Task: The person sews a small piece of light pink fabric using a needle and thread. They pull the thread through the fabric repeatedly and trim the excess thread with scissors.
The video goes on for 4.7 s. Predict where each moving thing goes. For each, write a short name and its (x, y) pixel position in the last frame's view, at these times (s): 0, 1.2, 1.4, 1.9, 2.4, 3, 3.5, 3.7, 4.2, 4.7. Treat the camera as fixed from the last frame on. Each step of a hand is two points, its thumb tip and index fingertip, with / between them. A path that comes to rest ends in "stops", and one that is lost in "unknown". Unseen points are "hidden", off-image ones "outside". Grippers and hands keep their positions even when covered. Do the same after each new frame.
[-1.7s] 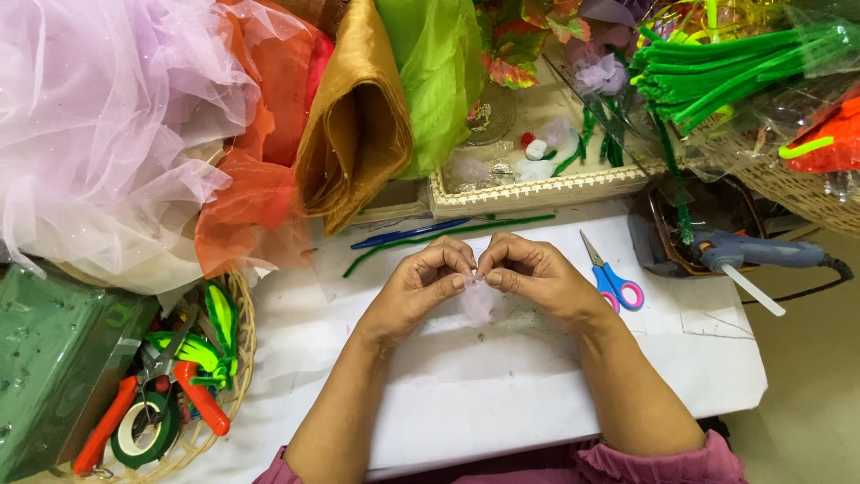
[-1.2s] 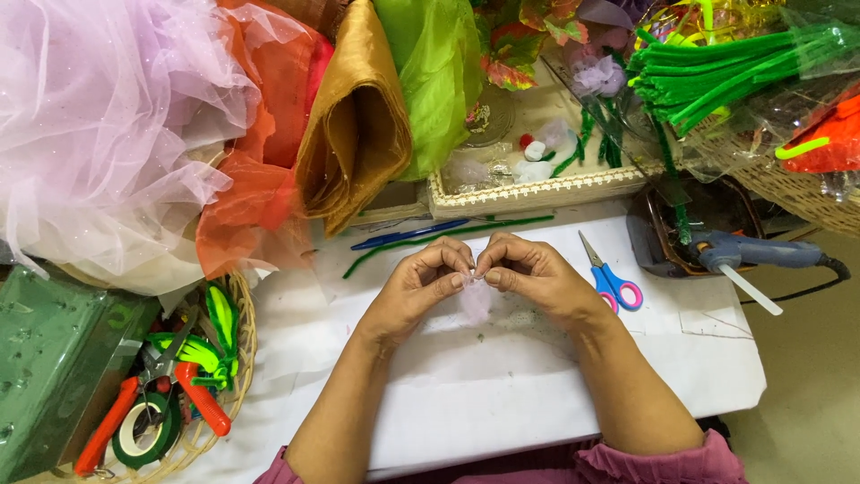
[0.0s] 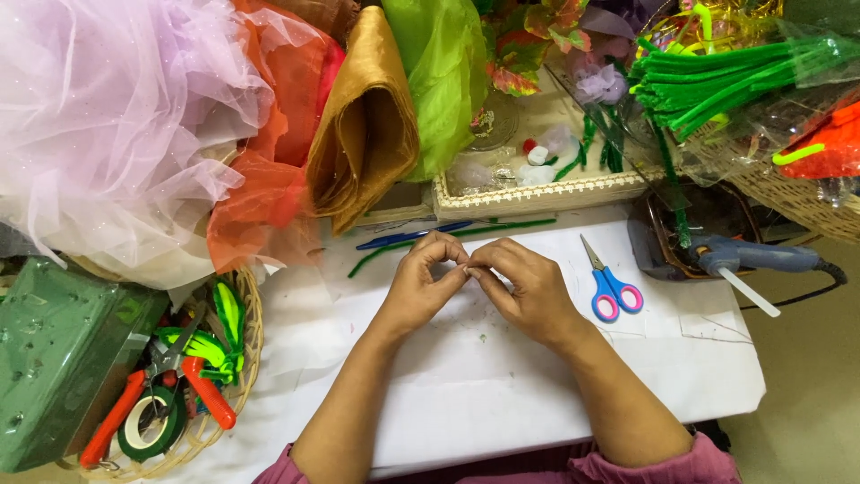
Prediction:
right hand: (472, 267)/(464, 262) (485, 261)/(477, 264) (483, 264)/(482, 265) (485, 261)/(483, 266) (485, 262)/(482, 262) (483, 262)/(479, 261) (487, 257)/(482, 253) (482, 259)/(477, 256) (483, 259)/(479, 257) (480, 261)/(481, 266)

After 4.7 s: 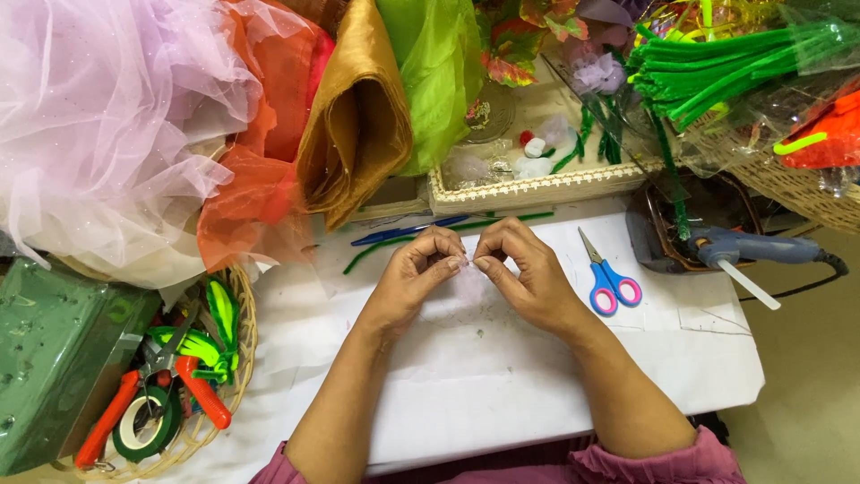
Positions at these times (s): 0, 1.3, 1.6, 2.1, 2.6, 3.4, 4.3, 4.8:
sewing needle with thread: (469, 261) hidden hidden hidden (546, 253) (502, 233) (496, 281) (501, 278)
left hand: (463, 262)/(464, 261) (457, 258)/(455, 259) (458, 262)/(458, 261) (457, 262)/(455, 263) (452, 269)/(455, 269) (457, 276)/(460, 278) stops
right hand: (478, 256)/(479, 261) outside (812, 269)/(798, 255) (836, 238)/(821, 228) (574, 262)/(554, 256) (500, 257)/(496, 262) (493, 282)/(491, 283) (505, 279)/(502, 283)

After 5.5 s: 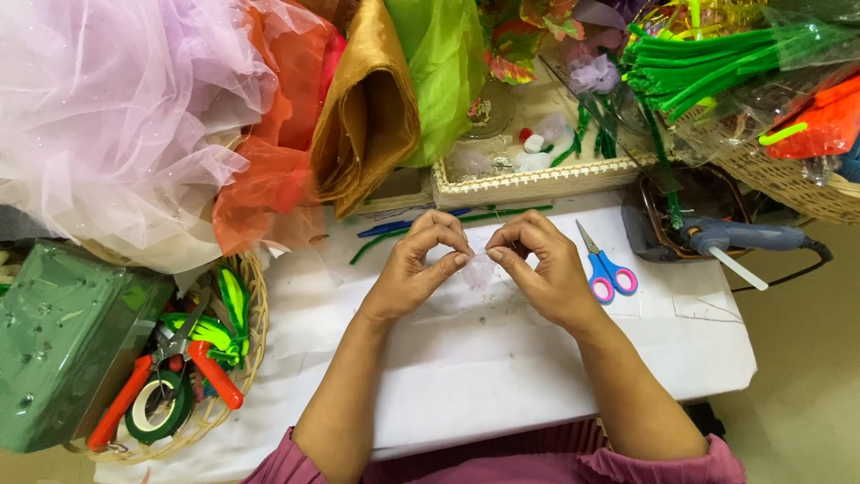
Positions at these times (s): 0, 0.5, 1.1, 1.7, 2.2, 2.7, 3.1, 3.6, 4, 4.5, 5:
small light pink tulle piece: (478, 269) (472, 281) (472, 288) (469, 263) (472, 259) (468, 252) (466, 254) (462, 258) (468, 265) (470, 275) (470, 275)
blue and pink scissors: (602, 265) (602, 265) (602, 265) (602, 265) (602, 265) (602, 265) (599, 261) (596, 267) (579, 280) (523, 284) (521, 281)
sewing needle with thread: (484, 251) (482, 262) (481, 262) (488, 266) (491, 213) (516, 252) (517, 277) stops
left hand: (469, 257)/(471, 255) (476, 264)/(479, 265) (479, 264)/(477, 265) (463, 243)/(461, 242) (467, 244)/(460, 244) (460, 238)/(454, 237) (458, 240)/(452, 239) (454, 243)/(450, 241) (459, 252)/(455, 250) (465, 262)/(461, 259) (465, 263)/(461, 260)
right hand: (493, 247)/(490, 243) (486, 265)/(481, 261) (483, 263)/(477, 266) (489, 267)/(488, 263) (504, 206)/(488, 207) (540, 234)/(526, 228) (593, 281)/(582, 270) (605, 289)/(610, 255) (597, 302)/(584, 266) (546, 310)/(526, 266) (545, 300)/(523, 265)

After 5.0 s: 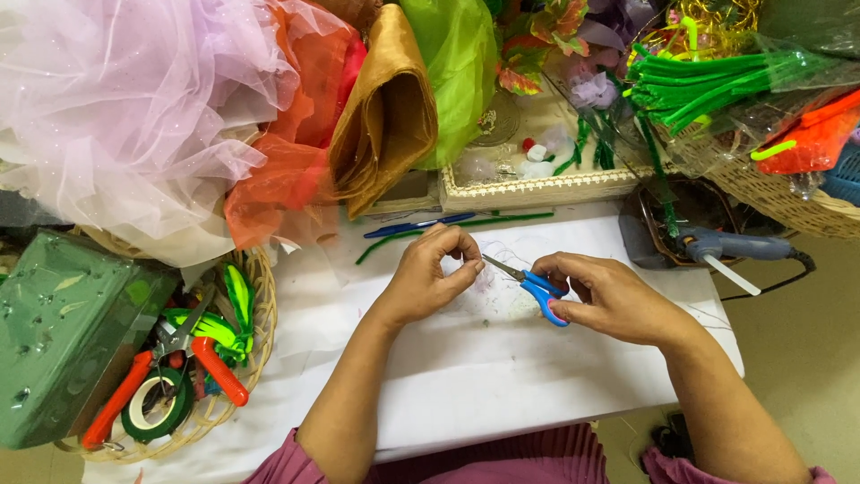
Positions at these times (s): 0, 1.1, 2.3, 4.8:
small light pink tulle piece: (482, 277) (464, 257) (464, 263) (454, 253)
blue and pink scissors: (532, 284) (590, 259) (599, 277) (599, 277)
sewing needle with thread: (523, 282) (523, 282) (556, 262) hidden
left hand: (477, 266)/(474, 263) (458, 242)/(456, 241) (455, 248)/(463, 233) (441, 240)/(446, 227)
right hand: (553, 303)/(532, 269) (586, 289)/(584, 281) (566, 260)/(562, 250) outside

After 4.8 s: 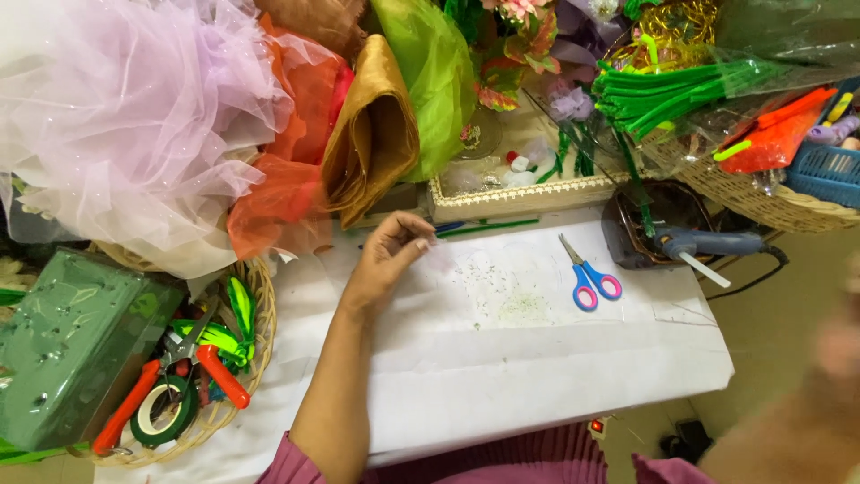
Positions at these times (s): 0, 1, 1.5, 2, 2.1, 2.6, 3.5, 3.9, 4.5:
small light pink tulle piece: (439, 255) (458, 271) (468, 266) (461, 257) (459, 258) (462, 256) (453, 246) (466, 245) (458, 241)
sewing needle with thread: hidden (466, 235) (473, 226) (473, 218) (474, 217) (476, 223) hidden hidden (465, 225)
left hand: (427, 244)/(431, 231) (461, 249)/(446, 233) (464, 255)/(462, 233) (451, 241)/(452, 225) (450, 240)/(450, 223) (455, 239)/(462, 231) (451, 248)/(448, 241) (461, 249)/(460, 247) (449, 241)/(445, 239)
right hand: (837, 239)/(837, 256) (468, 248)/(461, 248) (475, 244)/(473, 245) (471, 241)/(457, 227) (467, 246)/(457, 228) (472, 243)/(471, 239) (465, 253)/(464, 251) (474, 245)/(480, 243) (462, 248)/(467, 247)

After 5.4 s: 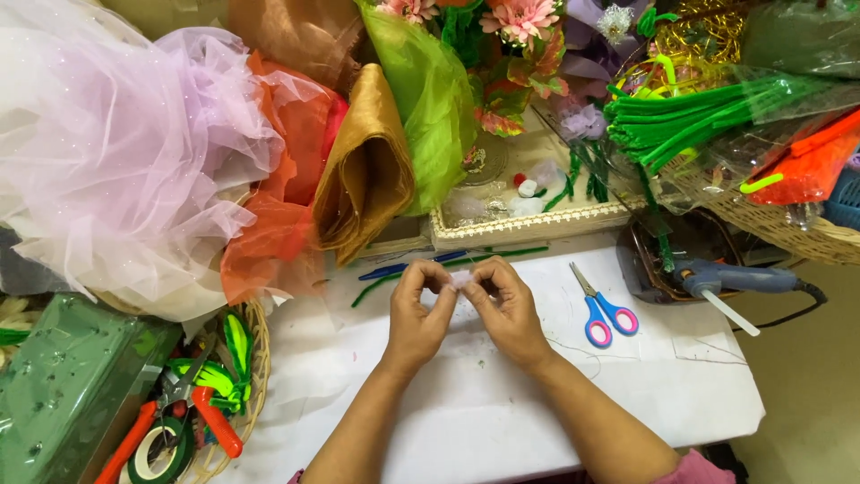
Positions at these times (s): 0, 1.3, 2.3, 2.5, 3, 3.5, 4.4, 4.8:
small light pink tulle piece: (461, 281) (454, 277) (454, 275) (448, 271) (442, 263) (446, 266) (462, 275) (453, 273)
left hand: (452, 283)/(448, 280) (443, 282)/(439, 277) (447, 276)/(444, 273) (443, 272)/(437, 270) (431, 265)/(425, 262) (435, 267)/(429, 261) (463, 288)/(451, 272) (448, 274)/(439, 270)
right hand: (466, 279)/(469, 287) (459, 284)/(464, 282) (470, 278)/(470, 268) (455, 291)/(457, 283) (496, 256)/(490, 254) (505, 255)/(496, 254) (469, 278)/(466, 280) (473, 278)/(473, 279)

